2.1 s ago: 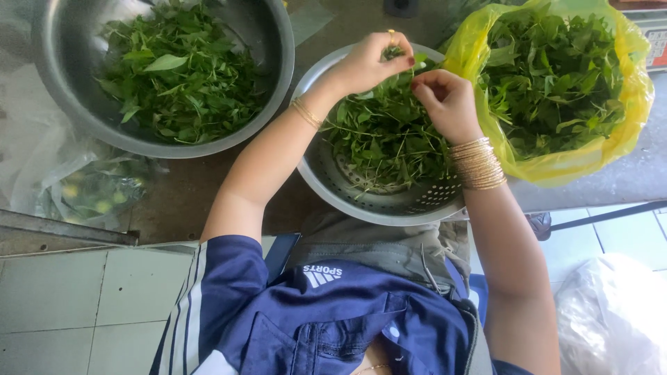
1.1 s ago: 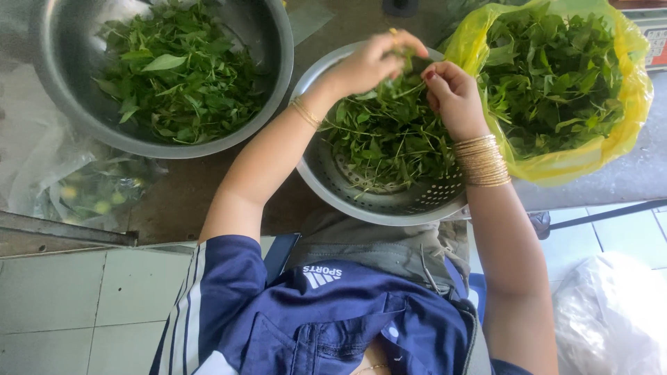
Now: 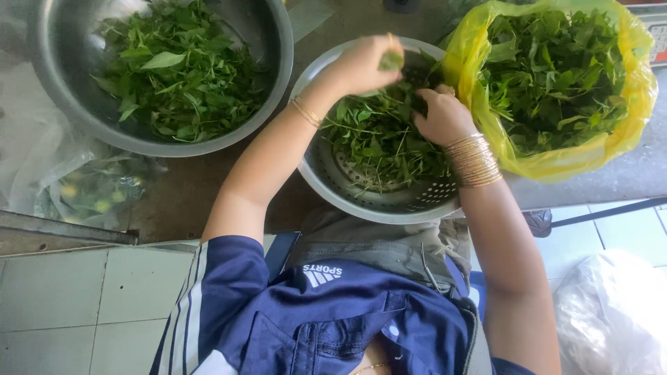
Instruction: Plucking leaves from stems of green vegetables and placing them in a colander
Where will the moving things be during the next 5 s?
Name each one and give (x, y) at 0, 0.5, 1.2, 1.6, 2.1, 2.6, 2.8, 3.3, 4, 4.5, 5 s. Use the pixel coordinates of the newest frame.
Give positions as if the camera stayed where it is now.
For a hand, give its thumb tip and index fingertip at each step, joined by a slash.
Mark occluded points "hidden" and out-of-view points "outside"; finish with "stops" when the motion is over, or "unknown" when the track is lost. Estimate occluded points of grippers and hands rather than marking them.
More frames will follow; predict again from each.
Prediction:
handful of green leaves: (391, 60) (389, 52) (389, 58) (389, 65) (398, 75) (385, 53) (387, 68) (386, 40) (409, 79) stops
long leafy stem: hidden hidden (414, 80) (412, 74) (414, 81) (407, 80) (416, 75) (418, 65) (425, 67) stops
left hand: (395, 79)/(400, 65) (396, 58)/(393, 58) (402, 63)/(403, 62) (395, 76)/(393, 68) (399, 86)/(405, 77) (386, 55)/(403, 61) (399, 75)/(401, 81) (409, 41)/(406, 49) (426, 97)/(422, 79) (422, 90)/(438, 54) (419, 85)/(412, 84)
right hand: (416, 113)/(418, 95) (425, 93)/(421, 89) (431, 85)/(431, 79) (433, 80)/(432, 66) (426, 83)/(428, 81) (428, 82)/(428, 81) (435, 78)/(435, 75) (421, 78)/(418, 86) (424, 73)/(423, 82) stops

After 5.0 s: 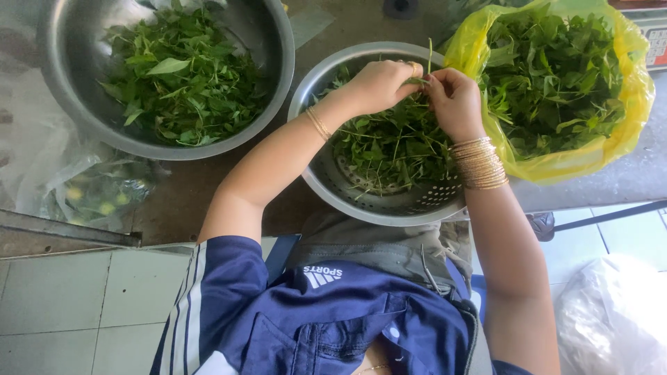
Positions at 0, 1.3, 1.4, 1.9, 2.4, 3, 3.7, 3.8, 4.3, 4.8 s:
handful of green leaves: (411, 80) (372, 21) (375, 22) (390, 71) (392, 78) (393, 79) (392, 70) (391, 73) (388, 62) (395, 68)
long leafy stem: (428, 73) (416, 77) (418, 74) (419, 75) (418, 80) (418, 81) (420, 79) (420, 79) (412, 76) (414, 75)
left hand: (420, 88)/(413, 87) (384, 35)/(377, 36) (382, 35)/(384, 32) (405, 81)/(402, 79) (398, 87)/(405, 81) (402, 88)/(405, 67) (401, 80)/(401, 92) (403, 86)/(399, 93) (393, 66)/(397, 77) (408, 76)/(409, 80)
right hand: (427, 77)/(426, 86) (436, 84)/(431, 81) (438, 80)/(434, 74) (444, 76)/(440, 71) (438, 79)/(434, 76) (439, 80)/(435, 77) (443, 78)/(439, 75) (444, 78)/(441, 75) (432, 86)/(425, 83) (420, 89)/(416, 90)

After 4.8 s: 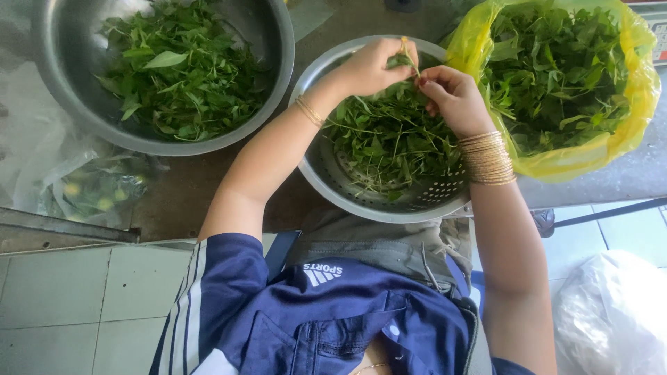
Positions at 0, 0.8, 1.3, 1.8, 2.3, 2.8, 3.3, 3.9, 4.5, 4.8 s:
handful of green leaves: (397, 61) (375, 30) (378, 32) (390, 62) (390, 65) (395, 68) (389, 45) (377, 26) (395, 69) (393, 53)
small leafy sprig: hidden hidden (402, 91) (418, 72) (410, 76) (407, 82) (426, 71) hidden hidden hidden
left hand: (410, 70)/(411, 74) (390, 37)/(381, 41) (397, 34)/(394, 34) (402, 72)/(407, 74) (396, 76)/(395, 79) (401, 78)/(404, 80) (400, 56)/(401, 59) (398, 31)/(396, 31) (419, 84)/(418, 84) (409, 62)/(408, 66)
right hand: (422, 83)/(418, 84) (388, 122)/(392, 107) (412, 91)/(406, 94) (427, 77)/(421, 80) (422, 81)/(421, 70) (420, 84)/(414, 81) (438, 78)/(431, 81) (428, 83)/(423, 86) (442, 61)/(442, 65) (442, 69)/(437, 68)

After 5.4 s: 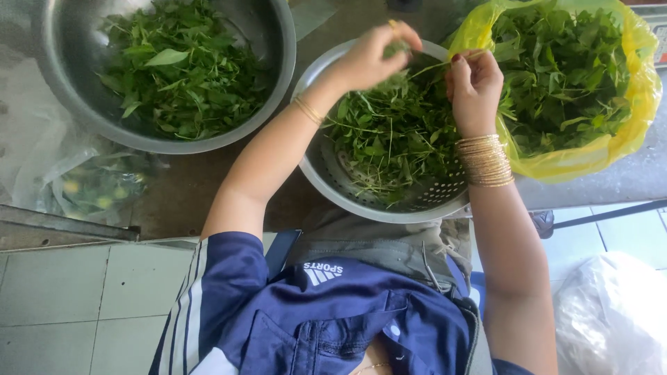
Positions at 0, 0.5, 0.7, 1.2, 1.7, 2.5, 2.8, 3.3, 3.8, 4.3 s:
handful of green leaves: (395, 49) (405, 72) (403, 77) (399, 70) (396, 54) (375, 25) (378, 34) (388, 54) (395, 76) (372, 24)
left hand: (405, 58)/(418, 54) (412, 78)/(425, 89) (406, 85)/(417, 97) (400, 76)/(414, 88) (413, 67)/(414, 68) (388, 30)/(396, 26) (395, 41)/(398, 41) (408, 68)/(404, 67) (398, 88)/(406, 86) (382, 28)/(382, 31)
right hand: (457, 59)/(457, 64) (474, 52)/(472, 60) (451, 58)/(447, 69) (455, 53)/(447, 70) (455, 53)/(447, 63) (408, 105)/(394, 129) (398, 112)/(392, 108) (410, 97)/(405, 91) (416, 92)/(412, 88) (391, 111)/(396, 114)

